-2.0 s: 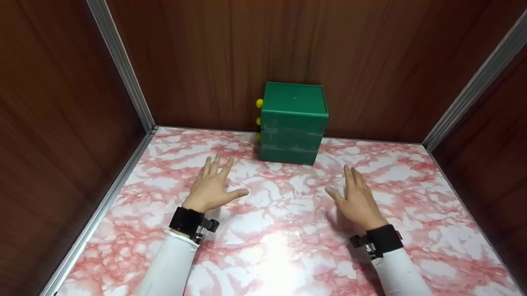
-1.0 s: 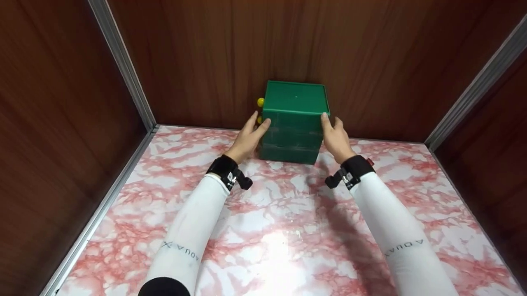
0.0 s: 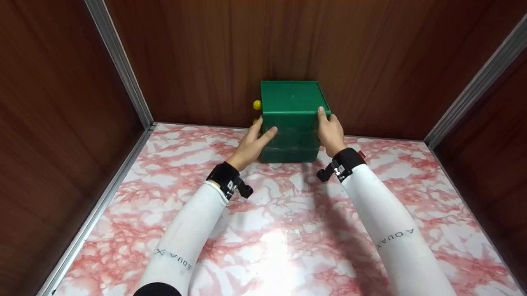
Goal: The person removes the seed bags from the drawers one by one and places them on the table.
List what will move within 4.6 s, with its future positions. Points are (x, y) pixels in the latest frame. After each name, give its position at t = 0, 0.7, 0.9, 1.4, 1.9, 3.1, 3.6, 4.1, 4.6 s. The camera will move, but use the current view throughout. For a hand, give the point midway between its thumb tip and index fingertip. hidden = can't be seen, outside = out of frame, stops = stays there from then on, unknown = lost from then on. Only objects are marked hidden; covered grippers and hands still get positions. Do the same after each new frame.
green drawer with yellow knob: (259, 105) (258, 115) (259, 114) (263, 118) (267, 122) (280, 131) (290, 128) (297, 125) (297, 122)
left hand: (272, 119) (279, 131) (269, 120) (273, 114) (260, 101) (262, 109) (272, 112) (280, 111) (280, 108)
right hand: (327, 109) (329, 108) (325, 112) (316, 112) (315, 111) (315, 117) (323, 114) (327, 110) (327, 109)

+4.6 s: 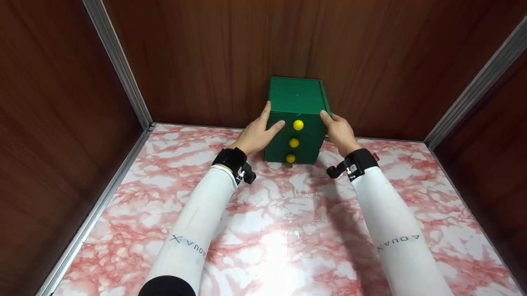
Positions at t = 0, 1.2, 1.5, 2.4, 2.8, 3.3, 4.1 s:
green drawer cabinet: (296, 120) (296, 104) stops
green drawer with yellow knob: (297, 123) (296, 123) (296, 123) (296, 124) (298, 126) (299, 130) (300, 137)
right hand: (328, 110) (315, 114) (304, 118) (300, 123) (300, 130) (301, 138) (303, 154)

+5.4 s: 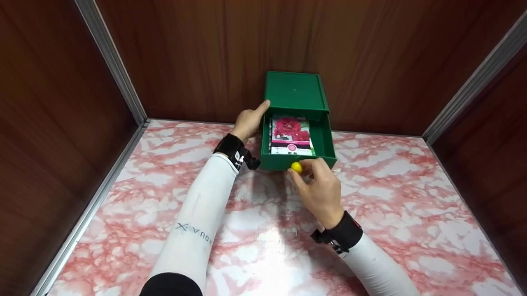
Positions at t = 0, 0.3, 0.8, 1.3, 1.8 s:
left hand: (268, 106) (268, 106) (269, 106) (263, 102) (267, 91)
right hand: (299, 166) (299, 168) (298, 169) (308, 162) (319, 128)

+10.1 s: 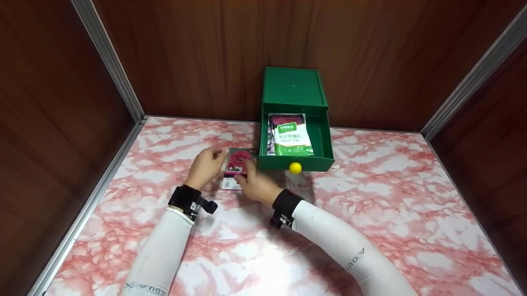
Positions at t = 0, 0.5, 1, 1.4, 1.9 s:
left hand: (230, 149) (225, 135) (232, 126) (242, 120) (271, 111)
right hand: (244, 164) (224, 179) (247, 159) (296, 131) (311, 122)

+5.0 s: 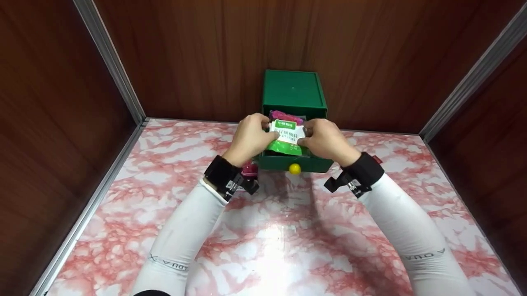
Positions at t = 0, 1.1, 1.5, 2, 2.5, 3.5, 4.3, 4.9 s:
green and white seed packet: (287, 133) (250, 130) (232, 132) (218, 140) (215, 156) (207, 167) stops
left hand: (278, 125) (240, 125) (222, 127) (208, 135) (207, 151) (200, 161) stops
right hand: (303, 138) (268, 127) (247, 133) (232, 140) (231, 155) (219, 180) (217, 177) (217, 174)

